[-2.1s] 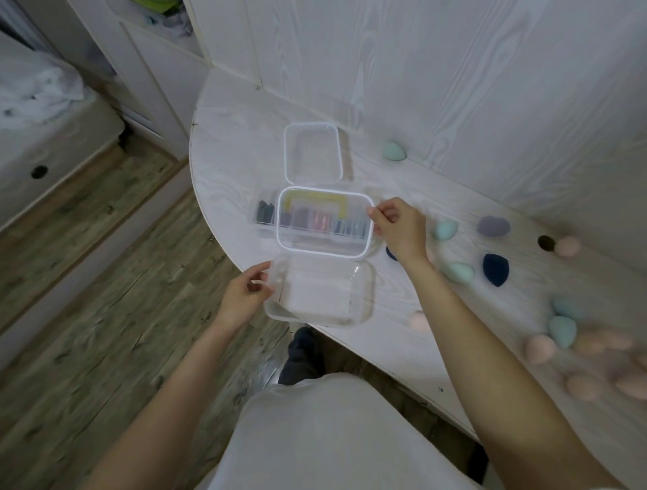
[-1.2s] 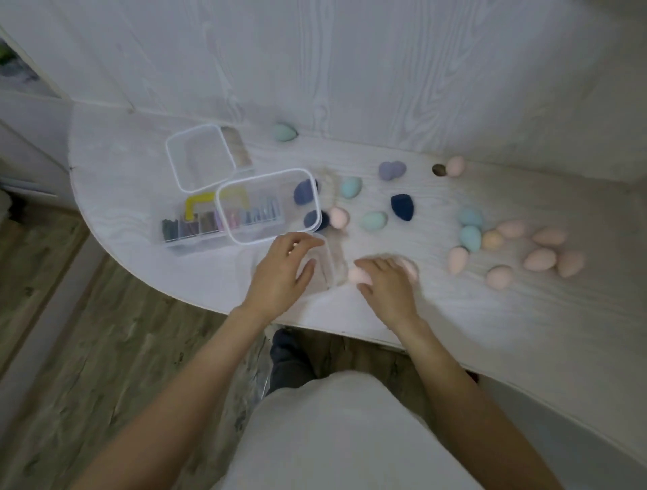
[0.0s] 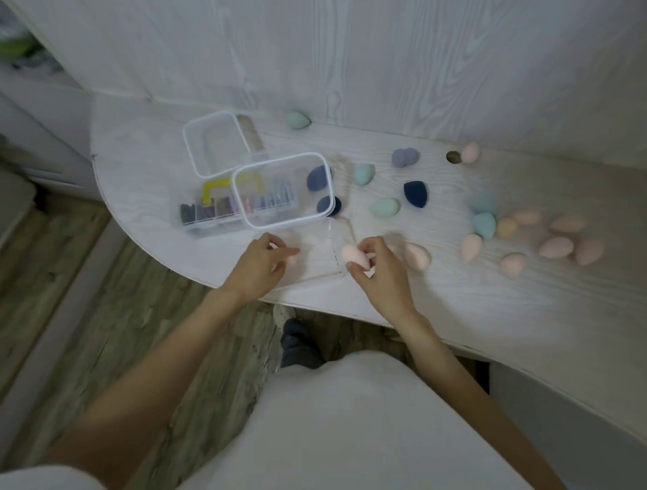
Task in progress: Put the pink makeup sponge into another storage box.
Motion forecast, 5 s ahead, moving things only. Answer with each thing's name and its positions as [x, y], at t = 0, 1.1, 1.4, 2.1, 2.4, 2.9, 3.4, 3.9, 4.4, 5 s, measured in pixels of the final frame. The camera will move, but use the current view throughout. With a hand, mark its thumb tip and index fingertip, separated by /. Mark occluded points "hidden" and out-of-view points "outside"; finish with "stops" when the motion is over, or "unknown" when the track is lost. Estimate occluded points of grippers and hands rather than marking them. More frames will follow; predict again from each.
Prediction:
clear rectangular storage box with white-rimmed hinged lid: [300, 237] [300, 237] [300, 237] [300, 237] [300, 237] [300, 237] [300, 237] [300, 237] [338, 237] [332, 237]
pink makeup sponge: [288, 260] [275, 282] hidden hidden hidden hidden hidden hidden hidden hidden
pink makeup sponge: [354, 256] [341, 259] [317, 251] [292, 280] [298, 280] [298, 280] [300, 279] hidden hidden hidden
pink makeup sponge: [417, 256] [417, 256] [417, 256] [417, 256] [386, 255] [328, 254] [312, 274] [327, 276] [343, 271] [343, 271]
pink makeup sponge: [470, 247] [470, 247] [470, 247] [470, 247] [470, 247] [470, 247] [470, 247] [470, 247] [463, 248] [358, 266]
left hand: [281, 263]/[296, 249] [274, 274]/[288, 272] [275, 299]/[285, 273] [281, 291]/[290, 267] [284, 302]/[290, 280] [293, 295]/[291, 274] [297, 289]/[300, 257] [315, 289]/[330, 268] [332, 282]/[347, 264] [333, 281]/[342, 262]
right hand: [349, 263]/[360, 250] [333, 266]/[333, 249] [316, 260]/[310, 241] [291, 268]/[298, 270] [405, 249]/[411, 227] [328, 255]/[328, 242] [308, 260]/[316, 262] [407, 253]/[400, 249] [456, 255]/[458, 240] [355, 254]/[361, 256]

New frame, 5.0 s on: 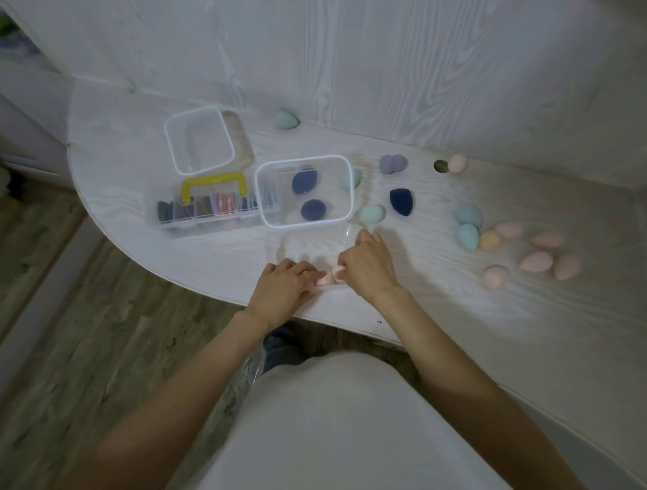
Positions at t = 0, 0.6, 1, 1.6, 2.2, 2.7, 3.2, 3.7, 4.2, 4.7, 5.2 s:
pink makeup sponge: hidden hidden [322, 274] [306, 266] [306, 266] [306, 266] [306, 266] hidden hidden hidden hidden
pink makeup sponge: [325, 277] [325, 275] [343, 267] [324, 254] stops
pink makeup sponge: [340, 273] [342, 273] [342, 265] [340, 254] [340, 254] [340, 254] [340, 254] hidden hidden hidden [342, 259]
pink makeup sponge: [494, 275] [494, 275] [494, 275] [494, 275] [489, 284] [366, 263] [352, 282] [352, 286] [349, 293] stops
peach makeup sponge: [490, 238] [490, 238] [490, 238] [490, 238] [485, 240] [284, 252] [301, 260] [329, 281] [330, 287] [330, 292] [329, 293]
left hand: [313, 287]/[323, 268] [323, 291]/[324, 262] [330, 271]/[331, 258] [468, 255]/[475, 235] [514, 240]/[504, 224] [294, 252]/[276, 231] [297, 259]/[291, 236] [319, 283]/[333, 255] [340, 280]/[339, 279] [335, 295]/[335, 272] [334, 300]/[326, 278]
right hand: [336, 261]/[342, 263] [341, 260]/[339, 257] [356, 256]/[348, 250] [480, 286]/[483, 267] [518, 282]/[524, 266] [373, 263]/[379, 243] [345, 265]/[340, 250] [347, 259]/[347, 264] [351, 258]/[348, 262] [336, 250]/[329, 250] [349, 272]/[347, 264]

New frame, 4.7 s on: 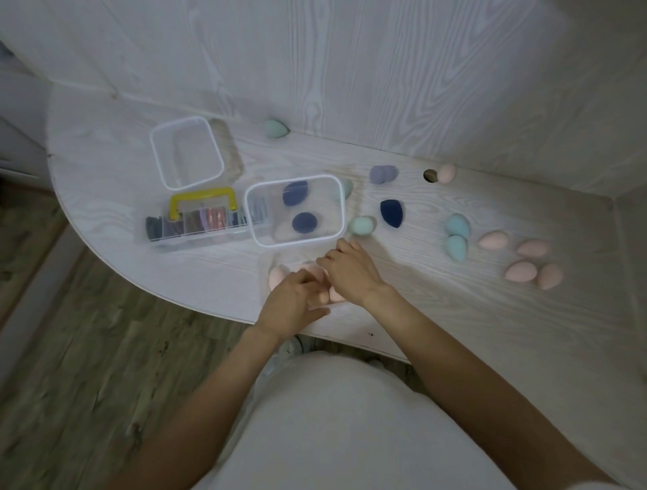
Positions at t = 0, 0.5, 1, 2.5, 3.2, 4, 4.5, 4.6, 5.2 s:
clear rectangular storage box with white-rimmed hinged lid: [306, 263] [306, 263] [308, 263] [353, 267] [349, 267] [351, 270] [374, 259] [374, 260] [369, 262]
pink makeup sponge: hidden [334, 273] hidden [383, 277] stops
peach makeup sponge: [322, 297] [322, 296] [364, 284] stops
pink makeup sponge: [493, 240] [493, 240] [493, 240] [483, 239] [367, 258] [384, 260] stops
pink makeup sponge: [521, 272] [521, 272] [521, 272] [521, 272] [521, 272] [521, 272] [520, 269] [519, 270] [370, 253]
left hand: [328, 311]/[327, 287] [327, 315]/[319, 293] [309, 272]/[303, 262] [375, 320]/[379, 273] [371, 324]/[374, 284] [370, 325]/[379, 281] [392, 313]/[401, 271] [392, 312]/[400, 269] [388, 317]/[391, 279]
right hand: [328, 266]/[321, 264] [341, 288]/[339, 279] [339, 284]/[333, 272] [506, 260]/[491, 230] [397, 277]/[388, 269] [408, 272]/[396, 262] [525, 287]/[510, 271] [529, 287]/[514, 279] [389, 267]/[377, 250]

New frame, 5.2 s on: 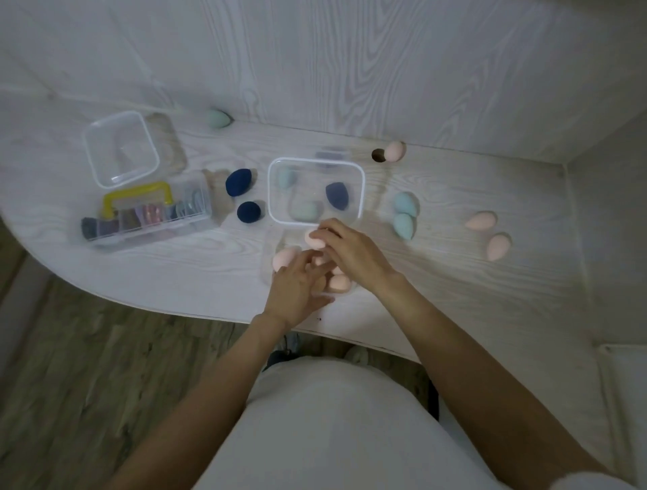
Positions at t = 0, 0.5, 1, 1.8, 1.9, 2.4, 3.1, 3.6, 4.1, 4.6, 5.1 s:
clear rectangular storage box with white-rimmed hinged lid: [310, 248] [311, 248] [314, 248] [309, 228] [310, 227] [308, 229] [310, 232] [310, 232] [343, 236] [359, 236] [358, 236]
pink makeup sponge: [316, 238] [326, 254] [322, 238] stops
pink makeup sponge: [394, 152] [394, 152] [394, 152] [388, 167] [365, 194] [304, 232] [305, 243] [303, 254] [338, 256] stops
pink makeup sponge: [481, 220] [481, 220] [481, 220] [481, 220] [481, 220] [481, 220] [481, 220] [481, 220] [481, 220] [472, 217] [348, 227]
left hand: [331, 301]/[333, 262] [329, 301]/[321, 267] [331, 297]/[319, 259] [329, 265]/[321, 240] [322, 254]/[319, 242] [297, 265]/[307, 251] [298, 262]/[298, 254] [297, 278]/[295, 244] [335, 278]/[333, 244] [352, 278]/[355, 246] [349, 281]/[356, 249]
right hand: [329, 251]/[315, 235] [329, 249]/[330, 254] [376, 211]/[372, 206] [385, 170]/[388, 157] [361, 198]/[369, 171] [306, 236]/[303, 219] [303, 247]/[306, 235] [301, 241]/[302, 243] [416, 236]/[404, 229] [486, 229]/[469, 214] [362, 240]/[357, 232]

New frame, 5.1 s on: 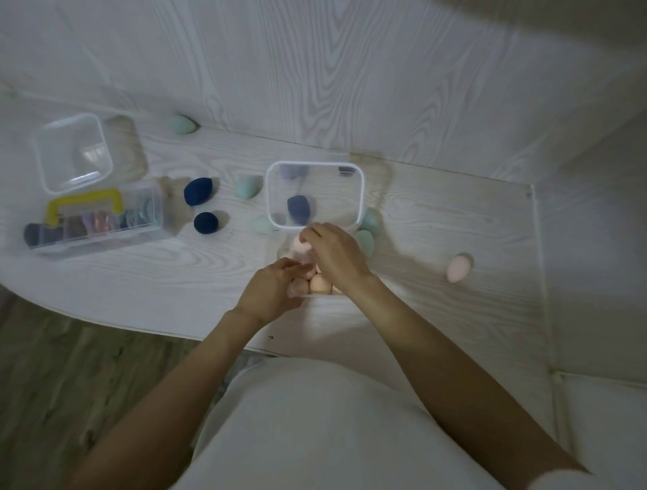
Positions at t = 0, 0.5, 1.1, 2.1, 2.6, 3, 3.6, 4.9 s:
clear rectangular storage box with white-rimmed hinged lid: [314, 253] [315, 253] [318, 254] [307, 259] [308, 262] [310, 267] [299, 263] [307, 267]
pink makeup sponge: [302, 243] [307, 250] [299, 261] stops
pink makeup sponge: [459, 268] [459, 268] [452, 266] [301, 253] [277, 267] [275, 281] hidden hidden
pink makeup sponge: hidden [163, 184] [163, 184] hidden hidden hidden hidden [279, 255]
left hand: [302, 299]/[312, 266] [298, 312]/[307, 267] [285, 262]/[287, 261] [279, 291]/[267, 296] [265, 320]/[274, 303] [270, 318]/[263, 292] [167, 187]/[162, 169] [277, 267]/[282, 250]
right hand: [315, 258]/[311, 250] [315, 254]/[309, 251] [452, 284]/[443, 267] [301, 262]/[301, 241] [278, 267]/[280, 263] [279, 279]/[276, 270] [258, 226]/[247, 213] [350, 278]/[365, 259]

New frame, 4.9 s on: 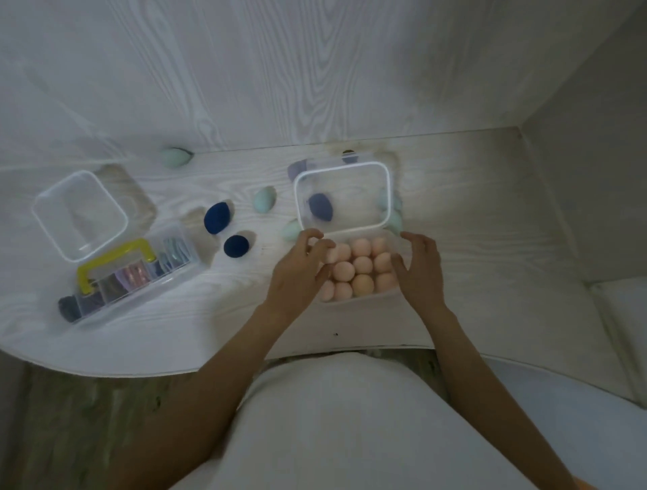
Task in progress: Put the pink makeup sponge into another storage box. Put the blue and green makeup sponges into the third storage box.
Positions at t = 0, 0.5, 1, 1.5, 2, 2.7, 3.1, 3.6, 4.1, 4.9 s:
clear rectangular storage box with white-rimmed hinged lid: [353, 258] [350, 256] [350, 256] [350, 256] [353, 254] [351, 280] [344, 277] [340, 274] [262, 287] [193, 316]
left hand: [327, 266]/[328, 248] [316, 262]/[318, 247] [315, 257]/[314, 263] [312, 272]/[323, 267] [300, 243]/[305, 230] [347, 280]/[322, 247] [345, 296]/[295, 262] [331, 294]/[301, 267] [206, 305]/[205, 299] [42, 234]/[31, 234]
right hand: [395, 256]/[403, 234] [376, 268]/[374, 246] [382, 266]/[378, 248] [385, 241]/[384, 217] [383, 173]/[392, 156] [374, 306]/[353, 275] [369, 315]/[353, 278] [361, 296]/[354, 258] [279, 290]/[280, 251] [109, 204]/[119, 189]

